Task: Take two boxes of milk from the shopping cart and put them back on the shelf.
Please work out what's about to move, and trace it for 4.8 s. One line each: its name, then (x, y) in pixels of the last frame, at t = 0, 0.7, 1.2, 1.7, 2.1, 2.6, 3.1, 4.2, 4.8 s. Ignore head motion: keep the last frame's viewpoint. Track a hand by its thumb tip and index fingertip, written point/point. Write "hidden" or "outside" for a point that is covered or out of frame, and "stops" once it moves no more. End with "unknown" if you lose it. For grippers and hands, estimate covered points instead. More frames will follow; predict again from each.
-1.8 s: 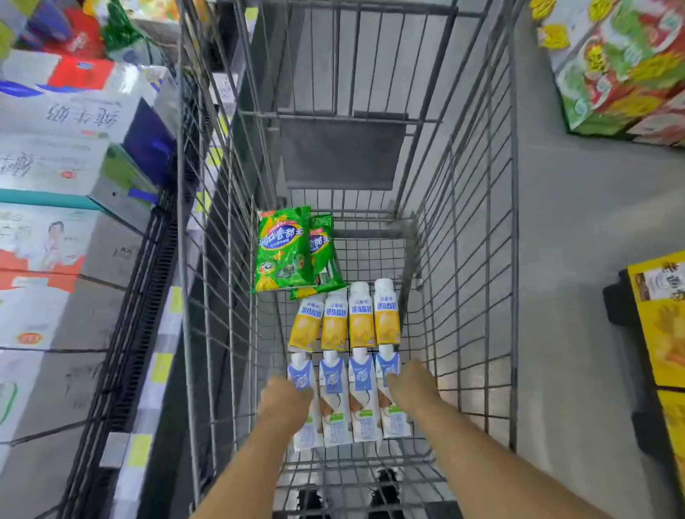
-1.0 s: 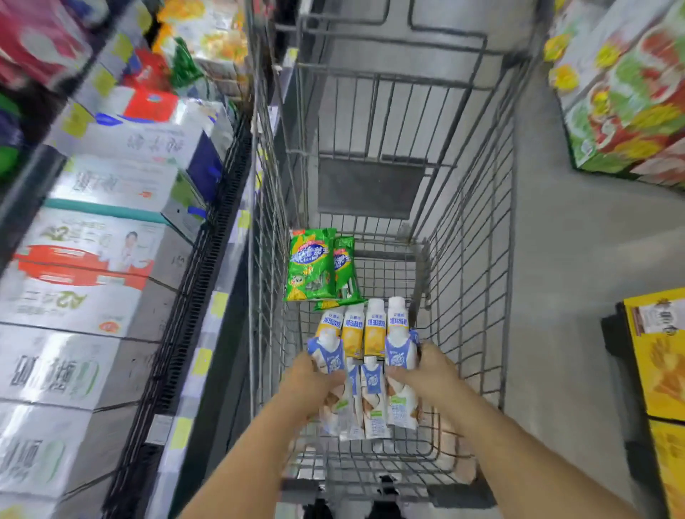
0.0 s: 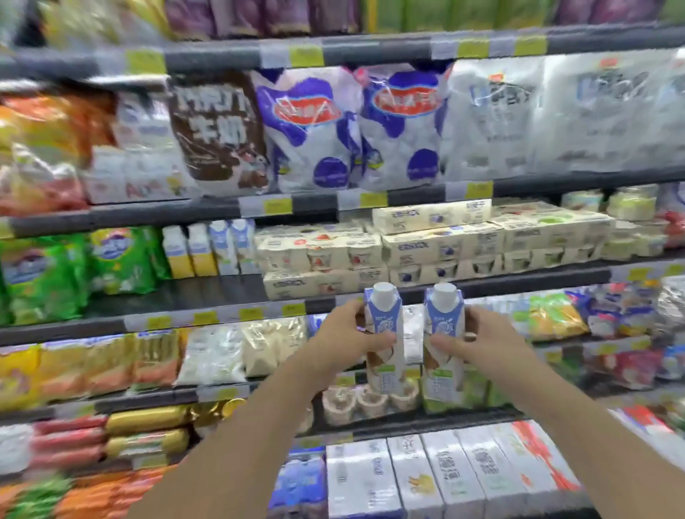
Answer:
blue and white milk carton: (384, 337) (64, 249) (144, 240) (151, 239) (147, 240) (99, 224) stops
blue and white milk carton: (443, 340) (162, 254) (201, 250) (208, 249) (194, 247) (178, 238) stops
left hand: (398, 337)/(389, 320) (162, 267)/(153, 259) (213, 256)/(210, 245) (220, 258)/(217, 249) (209, 266)/(200, 255) (240, 300)/(244, 287) (537, 438)/(542, 374) outside outside
right hand: (428, 339)/(435, 326) (194, 263)/(204, 255) (219, 258)/(232, 249) (230, 254)/(245, 248) (217, 254)/(234, 247) (268, 292)/(289, 289) (596, 490)/(676, 455) outside outside

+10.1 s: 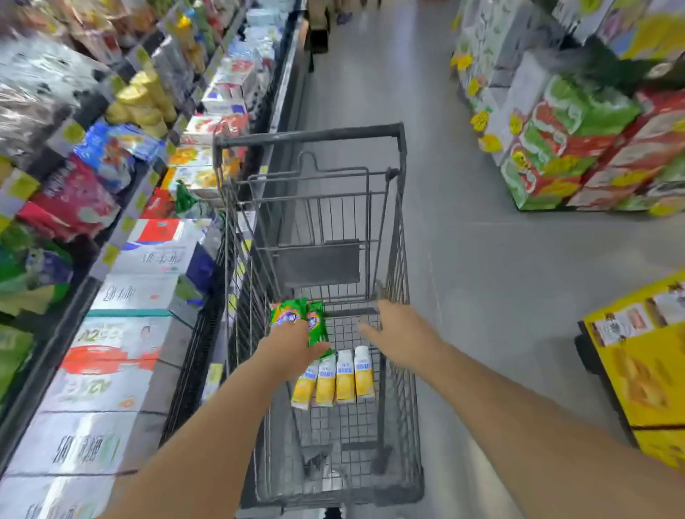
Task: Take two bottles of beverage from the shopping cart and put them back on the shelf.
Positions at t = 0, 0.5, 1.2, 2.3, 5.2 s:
left hand: (325, 342)/(302, 332) (311, 373)/(297, 376) (317, 379)/(307, 394) unknown
right hand: (359, 321)/(376, 315) (359, 361)/(370, 364) (351, 380)/(373, 376) unknown

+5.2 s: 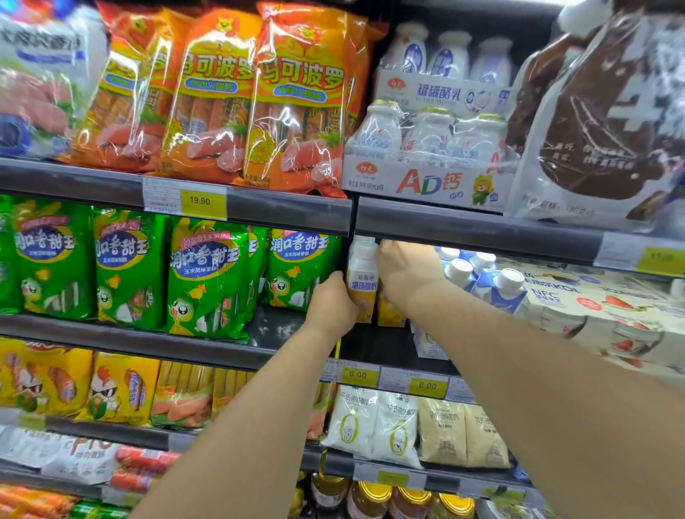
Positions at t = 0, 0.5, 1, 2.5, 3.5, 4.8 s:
yellow and white drink bottle: (362, 280) (361, 282) (362, 263) stops
left hand: (366, 303)/(350, 285) (364, 318)/(328, 290) (610, 466)/(536, 385) unknown

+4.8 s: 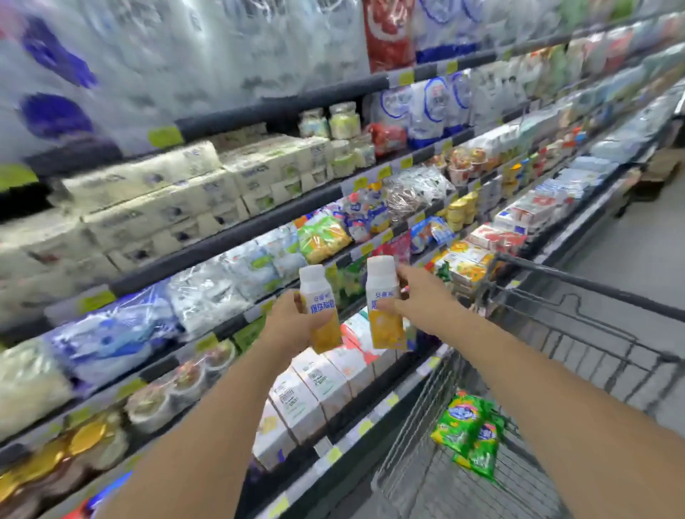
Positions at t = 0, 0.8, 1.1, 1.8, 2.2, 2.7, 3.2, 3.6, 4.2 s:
yellow and white drink bottle: (320, 309) outside outside outside outside outside outside outside outside
yellow and white drink bottle: (384, 302) outside outside outside outside outside outside outside outside
left hand: (332, 312)/(315, 303) outside outside outside outside outside outside outside outside
right hand: (373, 301)/(380, 279) outside outside outside outside outside outside outside outside

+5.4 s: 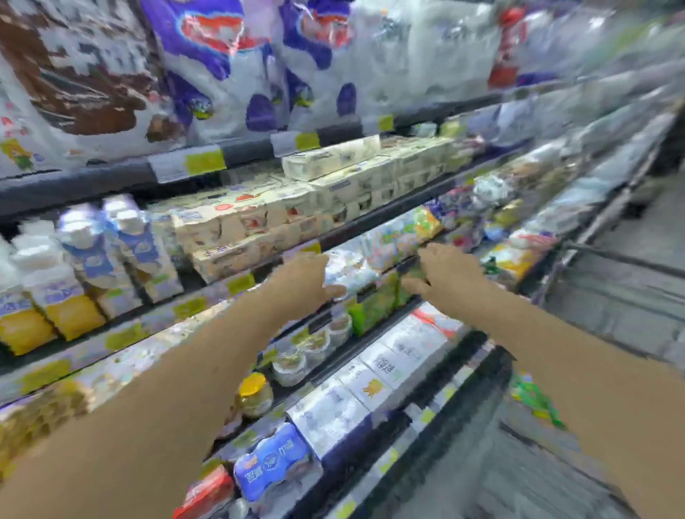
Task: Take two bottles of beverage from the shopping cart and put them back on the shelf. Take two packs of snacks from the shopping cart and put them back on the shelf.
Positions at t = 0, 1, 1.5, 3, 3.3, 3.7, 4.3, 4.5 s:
green snack pack: (526, 392) (526, 392) (526, 392) (546, 428) (557, 390) (536, 286) (359, 294) (239, 362)
green snack pack: (546, 411) (546, 411) (546, 411) (580, 450) (617, 398) (626, 292) (440, 263) (332, 300)
left hand: (346, 288)/(324, 264) (644, 331)/(615, 311) (586, 373)/(566, 357) (568, 412)/(550, 412) (582, 370)/(571, 372) (574, 267)/(561, 270) (405, 275)/(389, 280) (273, 347)/(255, 353)
right hand: (400, 278)/(420, 257) outside (618, 378)/(632, 382) (570, 428)/(578, 445) (611, 381)/(625, 385) (630, 281)/(638, 280) (472, 267)/(461, 250) (356, 317)/(355, 293)

